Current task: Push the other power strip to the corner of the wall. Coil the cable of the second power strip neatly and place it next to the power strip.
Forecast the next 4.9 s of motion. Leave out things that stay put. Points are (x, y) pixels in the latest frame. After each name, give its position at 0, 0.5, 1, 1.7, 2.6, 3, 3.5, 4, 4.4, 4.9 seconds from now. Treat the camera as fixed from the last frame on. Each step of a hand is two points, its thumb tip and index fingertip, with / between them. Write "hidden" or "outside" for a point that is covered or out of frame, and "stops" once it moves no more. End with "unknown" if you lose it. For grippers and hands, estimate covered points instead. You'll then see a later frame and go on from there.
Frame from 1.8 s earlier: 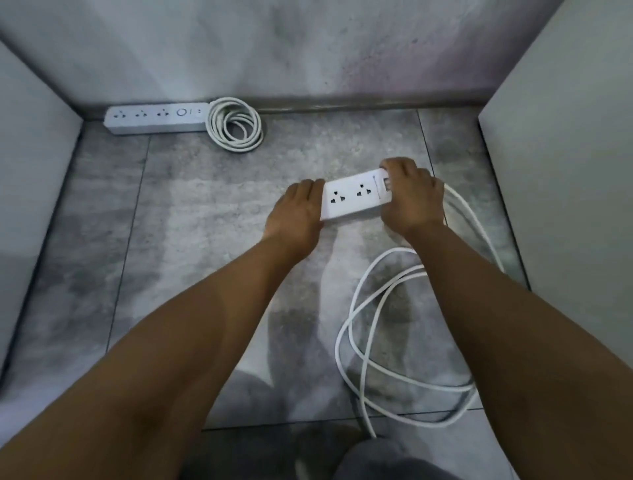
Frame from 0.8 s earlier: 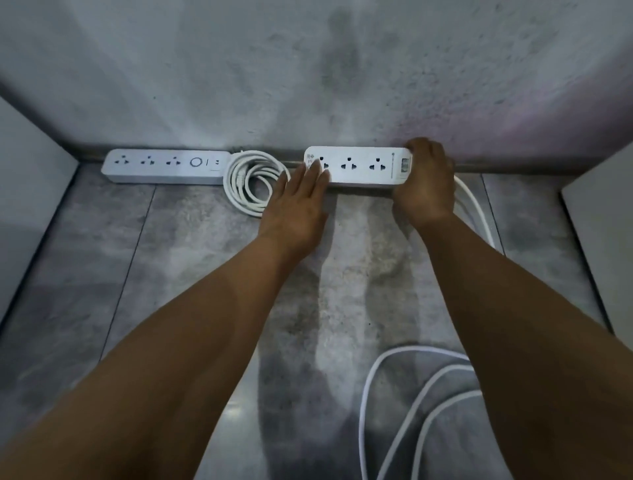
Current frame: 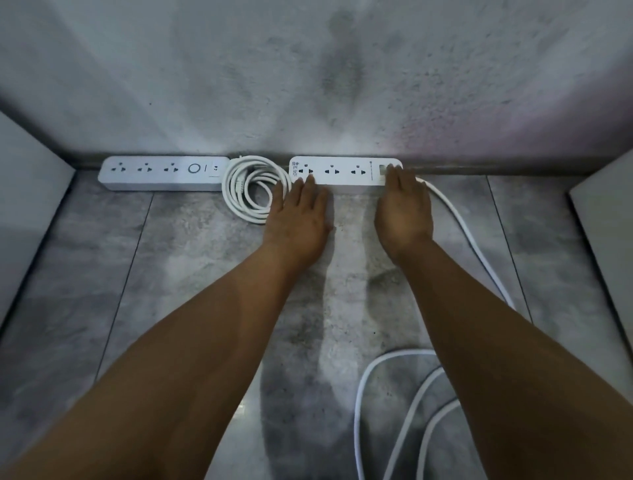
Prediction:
white power cable with plug: (410, 406) (410, 406) (432, 398) (455, 412) (361, 325) (353, 308) (348, 250) (332, 312) (339, 339) (343, 333)
left hand: (330, 220)/(322, 182) (358, 293)/(343, 244) (408, 407)/(397, 353) (410, 387)/(392, 389) (233, 229)/(244, 275) (218, 273)/(235, 300) (251, 274)/(280, 273) (243, 306)/(253, 347) (297, 353)/(298, 410) (286, 359)/(303, 399)
right hand: (393, 201)/(397, 165) (428, 283)/(440, 258) (504, 441)/(509, 427) (432, 421)/(440, 422) (359, 298)/(377, 340) (369, 263)/(358, 305) (304, 276)/(291, 280) (311, 323)/(315, 330) (313, 354)/(313, 381) (387, 360)/(365, 390)

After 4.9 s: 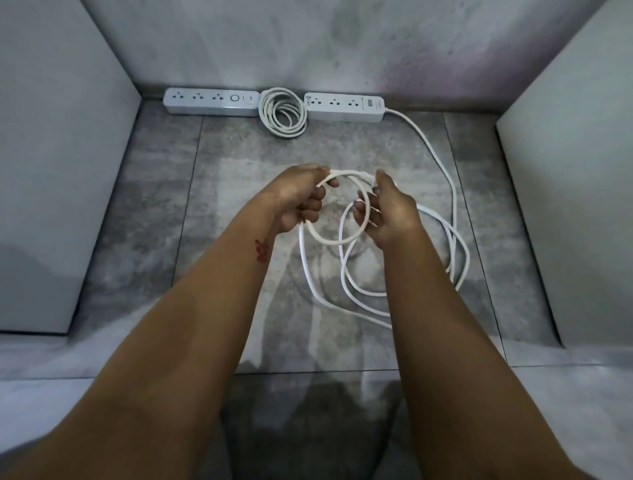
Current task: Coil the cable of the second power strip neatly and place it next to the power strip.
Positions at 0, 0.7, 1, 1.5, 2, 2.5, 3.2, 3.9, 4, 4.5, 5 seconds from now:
white power cable with plug: (342, 223) (341, 197) (327, 202) (338, 197) (337, 203) (337, 209) (367, 171) (338, 178) (336, 183) (339, 203) (345, 201)
left hand: (324, 168)/(334, 185) (320, 157)/(328, 173) (302, 157)/(305, 171) (315, 155)/(327, 176) (315, 157)/(326, 174) (322, 161)/(332, 180) (327, 177)/(353, 212) (303, 151)/(316, 148) (310, 154)/(319, 156) (338, 162)/(342, 178) (330, 157)/(332, 178)
right hand: (376, 171)/(364, 189) (377, 152)/(365, 180) (349, 163)/(338, 188) (370, 163)/(364, 177) (354, 160)/(344, 188) (345, 161)/(337, 187) (411, 148)/(397, 157) (353, 172)/(338, 181) (362, 152)/(347, 173) (360, 157)/(364, 173) (373, 155)/(371, 172)

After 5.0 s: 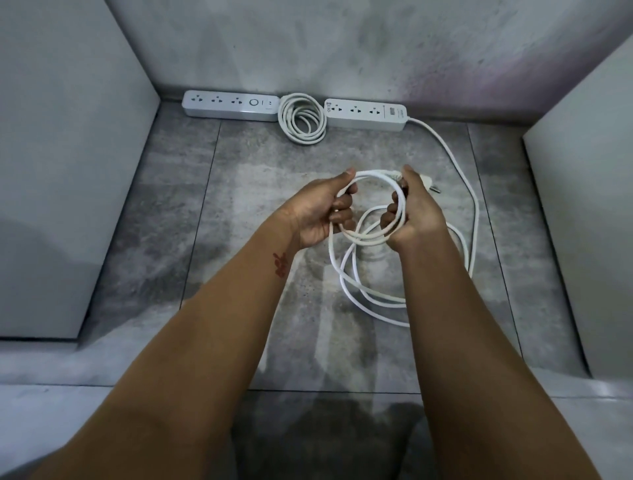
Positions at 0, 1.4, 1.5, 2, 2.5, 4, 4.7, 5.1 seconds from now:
white power cable with plug: (368, 216) (349, 203) (349, 204) (360, 216) (354, 234) (367, 213) (381, 200) (384, 187)
left hand: (354, 170)/(355, 192) (318, 164)/(329, 179) (319, 166)/(329, 182) (357, 171)/(359, 189) (359, 191)/(359, 198) (350, 173)/(361, 185) (350, 185)/(364, 186) (342, 170)/(369, 190)
right hand: (399, 169)/(397, 187) (347, 178)/(353, 180) (345, 180)/(353, 180) (371, 198)/(393, 188) (362, 207)/(360, 208) (382, 165)/(378, 192) (418, 166)/(399, 190) (426, 172)/(403, 184)

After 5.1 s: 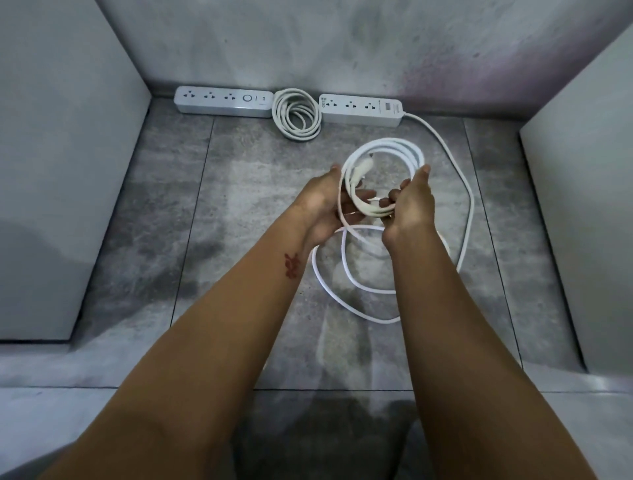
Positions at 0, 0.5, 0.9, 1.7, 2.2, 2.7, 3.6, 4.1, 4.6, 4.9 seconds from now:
white power cable with plug: (380, 183) (355, 204) (365, 211) (367, 213) (367, 207) (367, 212) (383, 180) (373, 179) (368, 197) (369, 207)
left hand: (337, 166)/(365, 187) (334, 174)/(342, 182) (351, 173)/(362, 185) (362, 167)/(368, 190) (359, 168)/(368, 189) (352, 169)/(361, 192) (341, 169)/(348, 176) (358, 187)/(362, 191) (360, 191)/(369, 184) (365, 195)/(367, 189)
right hand: (422, 167)/(398, 179) (381, 158)/(386, 159) (380, 157)/(376, 188) (380, 157)/(371, 189) (398, 162)/(381, 185) (388, 168)/(380, 192) (423, 151)/(398, 175) (407, 166)/(381, 180) (375, 179)/(374, 147) (374, 192)/(384, 171)

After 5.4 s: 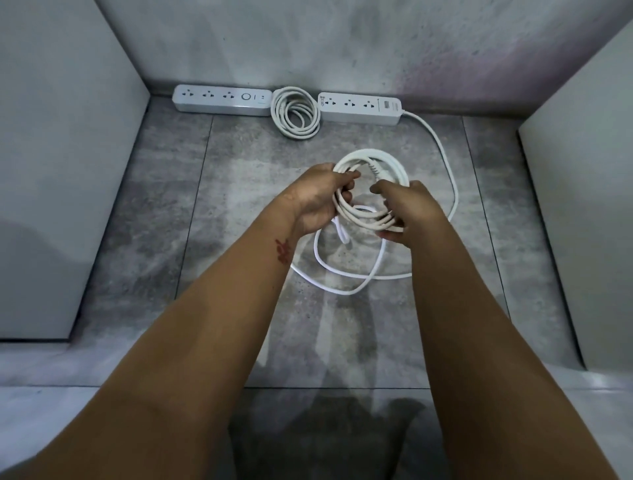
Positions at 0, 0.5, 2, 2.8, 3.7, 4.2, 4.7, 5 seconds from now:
white power cable with plug: (369, 193) (370, 185) (356, 206) (365, 192) (380, 182) (363, 191) (363, 204) (365, 200)
left hand: (355, 178)/(357, 175) (351, 172)/(353, 170) (343, 187)/(345, 188) (362, 164)/(351, 163) (347, 168)/(357, 158) (354, 148)/(346, 163) (378, 165)/(368, 180) (369, 171)/(360, 175)
right hand: (373, 191)/(385, 191) (364, 225)/(353, 244) (378, 175)/(376, 189) (377, 196)/(370, 178) (397, 179)/(405, 158) (363, 193)/(394, 152) (372, 202)/(388, 168) (363, 212)/(384, 193)

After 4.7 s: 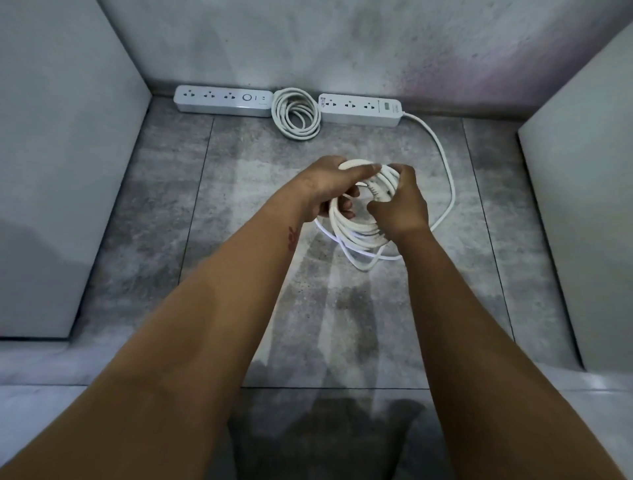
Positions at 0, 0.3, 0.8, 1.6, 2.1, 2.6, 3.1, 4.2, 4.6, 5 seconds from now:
white power cable with plug: (363, 205) (365, 201) (376, 205) (367, 209) (379, 200) (357, 198) (362, 196) (380, 177) (375, 209) (383, 194)
left hand: (378, 166)/(368, 181) (370, 172)/(360, 176) (362, 185)/(356, 177) (370, 171)/(361, 174) (373, 184)/(371, 198) (353, 149)/(343, 183) (349, 147)/(361, 183) (360, 153)/(363, 167) (376, 178)/(376, 188) (368, 164)/(376, 180)
right hand: (372, 202)/(388, 169) (363, 212)/(384, 193) (388, 209)/(391, 197) (362, 191)/(392, 159) (385, 185)/(397, 187) (367, 183)/(365, 187) (383, 173)/(379, 188) (384, 195)/(374, 195) (390, 198)/(383, 195) (394, 189)/(394, 186)

